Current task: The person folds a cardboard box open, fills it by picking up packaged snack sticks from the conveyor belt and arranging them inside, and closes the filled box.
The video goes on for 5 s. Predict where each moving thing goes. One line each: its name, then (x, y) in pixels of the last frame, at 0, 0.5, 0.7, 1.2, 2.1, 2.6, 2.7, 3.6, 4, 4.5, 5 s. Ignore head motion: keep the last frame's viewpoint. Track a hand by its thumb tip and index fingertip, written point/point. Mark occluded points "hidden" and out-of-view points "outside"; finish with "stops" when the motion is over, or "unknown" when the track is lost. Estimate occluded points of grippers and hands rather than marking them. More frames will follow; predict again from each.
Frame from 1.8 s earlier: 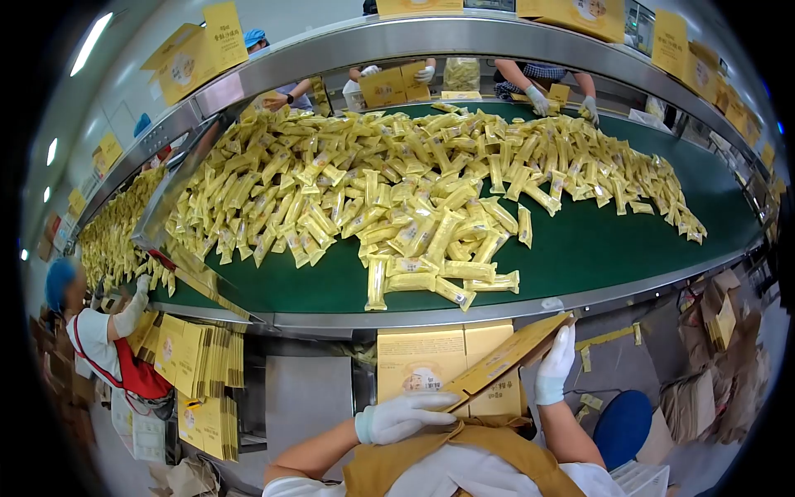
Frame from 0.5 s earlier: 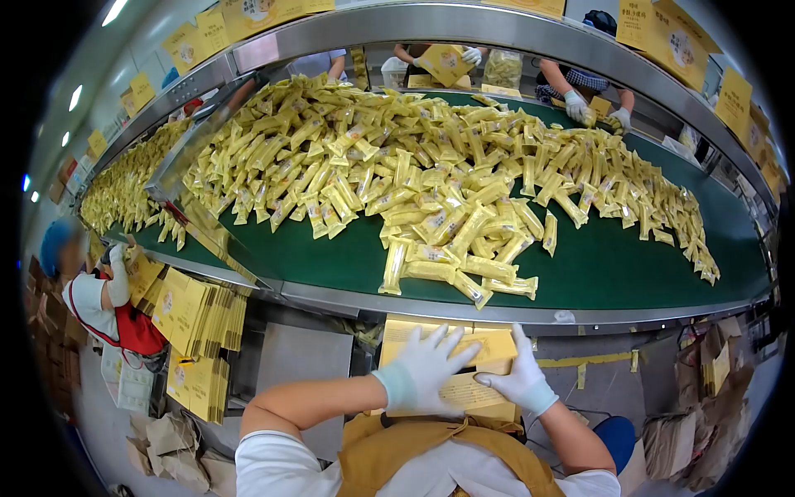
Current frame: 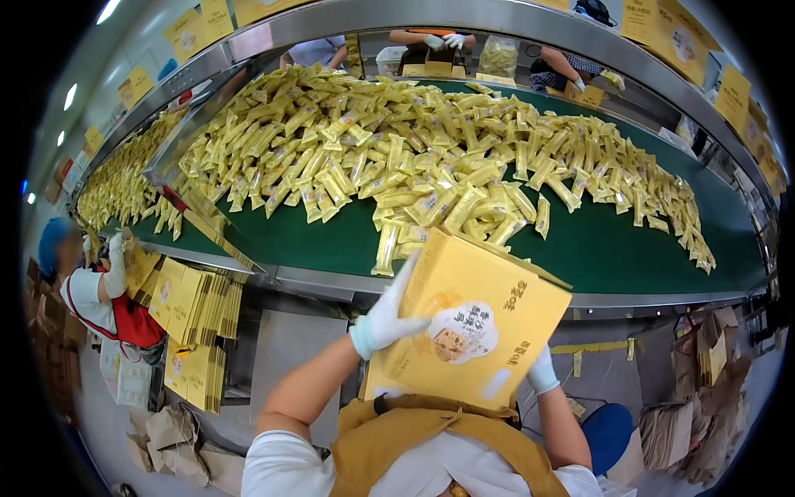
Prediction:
yellow printed cardboard box: (470, 323) (459, 345) (448, 348) stops
bunch of yellow snack sticks: hidden hidden hidden hidden (412, 235) (386, 243) (379, 240) (417, 260) (402, 252) (401, 263) (425, 209)
bunch of yellow snack sticks: hidden hidden hidden hidden (501, 259) (519, 280) (525, 282) (449, 259) (483, 253) (467, 255) (436, 262)
left hand: (433, 327)/(427, 263) (419, 348)/(413, 342) (417, 334)/(411, 331) (392, 336)/(396, 332) (433, 252)/(436, 212) (386, 254)/(377, 229) (381, 252)/(374, 228) (414, 271)/(421, 254) (406, 259)/(410, 244) (403, 286)/(404, 239) (434, 224)/(418, 195)
right hand: (530, 332)/(525, 319) (490, 352)/(514, 307) (471, 354)/(496, 308) (497, 347)/(514, 319) (457, 245)/(469, 218) (512, 285)/(522, 260) (522, 291)/(528, 271) (451, 266)/(458, 250) (487, 259)/(483, 242) (474, 275)/(474, 238) (447, 282)/(436, 243)

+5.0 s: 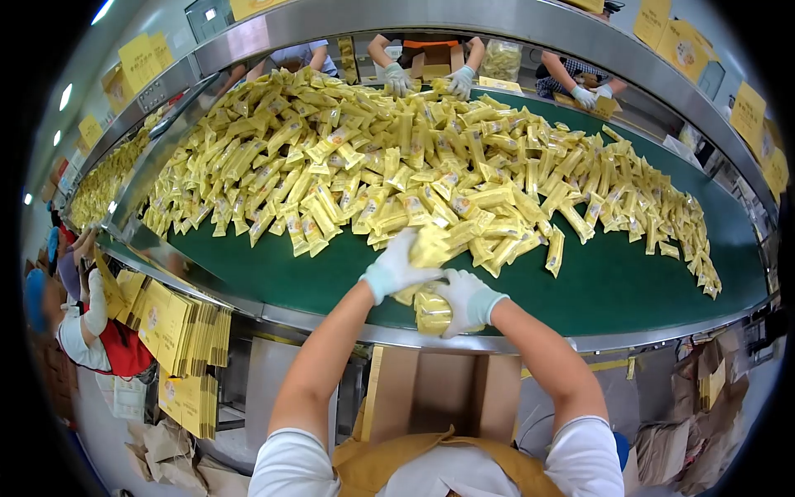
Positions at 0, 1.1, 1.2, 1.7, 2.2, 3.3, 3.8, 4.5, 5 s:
bunch of yellow snack sticks: (425, 251) (388, 287) (387, 304) (459, 390) (448, 373) stops
bunch of yellow snack sticks: (436, 309) (472, 392) (456, 408) (431, 423) (430, 421) (440, 415) stops
bunch of yellow snack sticks: hidden hidden hidden hidden hidden (402, 244) (388, 276) (413, 297) (388, 298)
bunch of yellow snack sticks: hidden hidden hidden hidden hidden (499, 242) (521, 281) (518, 292) (512, 318)
left hand: (436, 272)/(417, 234) (404, 315)/(381, 258) (402, 336)/(397, 276) (457, 397)/(478, 362) (453, 385)/(471, 360) (436, 256)/(421, 230) (391, 289)/(392, 262) (413, 311)/(404, 289) (395, 318)/(399, 283)
right hand: (449, 336)/(437, 289) (485, 413)/(471, 347) (471, 423)/(443, 378) (434, 447)/(417, 411) (431, 425)/(430, 412) (477, 247)/(494, 227) (515, 283)/(524, 264) (526, 302)/(524, 286) (514, 337)/(527, 300)

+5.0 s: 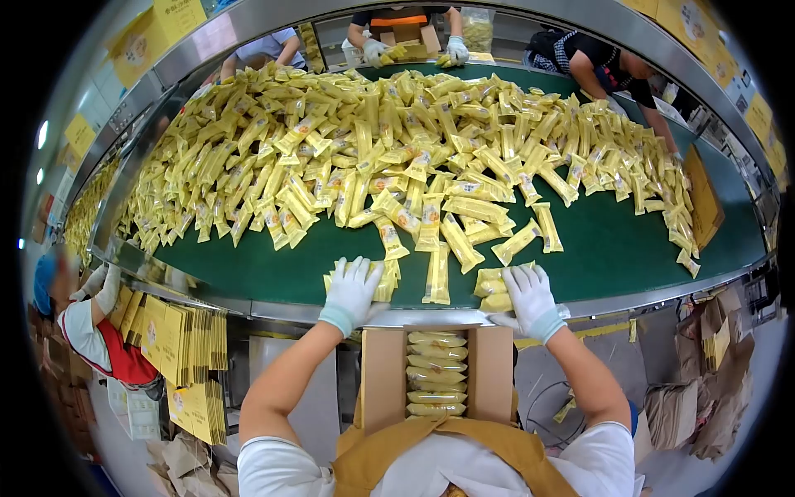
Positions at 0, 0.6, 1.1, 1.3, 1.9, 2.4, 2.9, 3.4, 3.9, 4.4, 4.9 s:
bunch of yellow snack sticks: (370, 281) (373, 268) (405, 229) (408, 233) (373, 277) (389, 314) (447, 357) (442, 355) (437, 350) stops
bunch of yellow snack sticks: (498, 288) (466, 238) (475, 267) (488, 285) (497, 275) (427, 399) (428, 414) (436, 397) stops
bunch of yellow snack sticks: hidden hidden hidden hidden hidden hidden hidden hidden (414, 245) (400, 272) (412, 279)
bunch of yellow snack sticks: hidden hidden hidden hidden hidden hidden hidden hidden (461, 238) (490, 283) (531, 236)
left hand: (378, 300)/(377, 264) (382, 289)/(367, 255) (430, 214)/(395, 218) (434, 242)/(410, 229) (389, 303)/(358, 246) (400, 360)/(391, 275) (453, 383)/(461, 335) (435, 385)/(451, 351) (447, 272)/(421, 224) (399, 283)/(390, 251) (409, 297)/(399, 274)
right hand: (501, 308)/(509, 268) (446, 251)/(466, 241) (467, 296)/(484, 263) (488, 315)/(501, 274) (492, 312)/(515, 247) (448, 410)/(420, 376) (435, 413)/(422, 394) (459, 402)/(451, 385) (440, 244)/(445, 217) (511, 292)/(500, 261) (520, 250)/(537, 244)

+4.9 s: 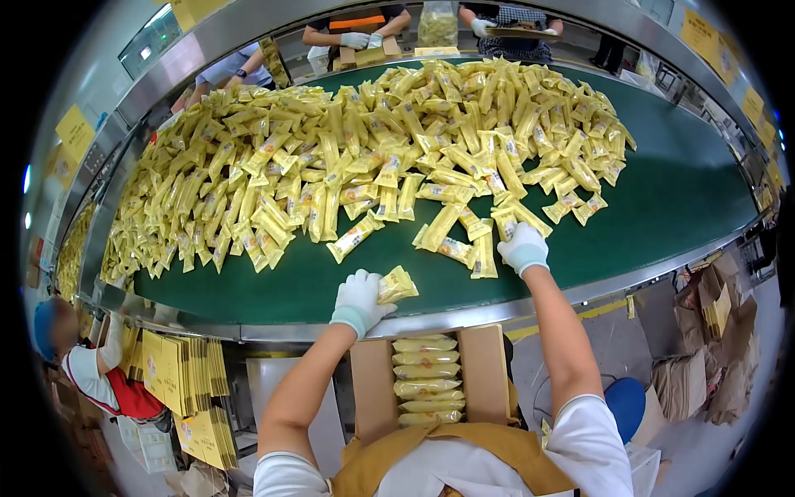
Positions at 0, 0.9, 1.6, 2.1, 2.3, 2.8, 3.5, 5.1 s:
bunch of yellow snack sticks: (391, 287) (361, 289) (419, 295) (357, 277) (329, 304) (428, 370) (423, 369) hidden
bunch of yellow snack sticks: (509, 229) (499, 256) (460, 288) (466, 271) (450, 331) (426, 418) (430, 419) hidden
left hand: (390, 305)/(378, 283) (368, 309)/(351, 275) (416, 313)/(436, 283) (365, 301)/(345, 264) (336, 315)/(328, 282) (430, 391)/(435, 355) (453, 424)/(450, 372) outside
right hand: (499, 244)/(516, 235) (495, 280)/(513, 233) (463, 313)/(462, 261) (462, 304)/(475, 245) (457, 369)/(456, 294) (429, 431)/(420, 402) (436, 338)/(456, 326) outside

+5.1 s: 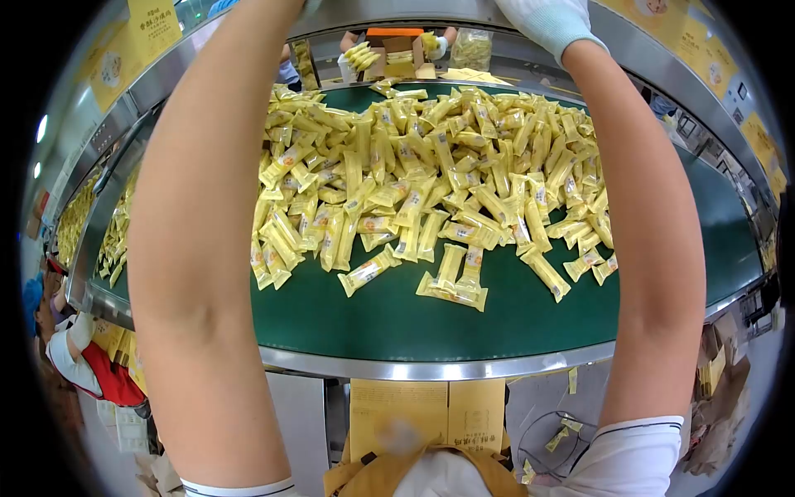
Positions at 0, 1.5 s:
flat yellow cardboard box: (426, 417) outside
left hand: outside (405, 491)/(417, 472)
right hand: outside (568, 418)/(581, 391)

